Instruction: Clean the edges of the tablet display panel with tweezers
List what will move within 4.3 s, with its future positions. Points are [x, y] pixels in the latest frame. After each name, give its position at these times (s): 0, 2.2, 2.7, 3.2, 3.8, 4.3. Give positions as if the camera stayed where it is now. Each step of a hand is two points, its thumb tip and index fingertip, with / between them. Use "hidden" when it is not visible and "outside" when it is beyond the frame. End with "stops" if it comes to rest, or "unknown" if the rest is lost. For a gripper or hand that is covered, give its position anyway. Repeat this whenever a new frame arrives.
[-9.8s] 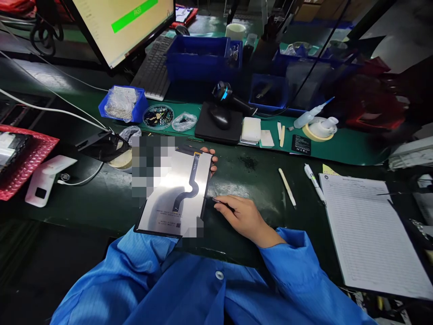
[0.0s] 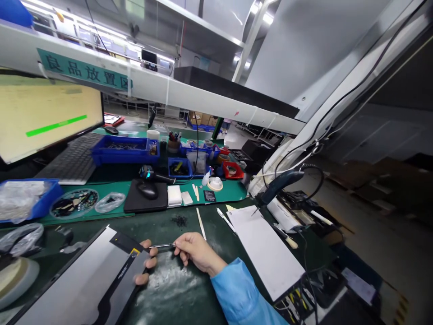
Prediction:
tablet display panel: [85, 284] hidden hidden [89, 322] outside [97, 311]
metal tweezers: [163, 246] [170, 241] [189, 230] [162, 259] [149, 290] [154, 281]
right hand: [175, 242]/[174, 247] [167, 243]/[162, 240] [193, 224]/[188, 226] [147, 272]/[152, 275] [130, 324]/[139, 315] [137, 309]/[145, 303]

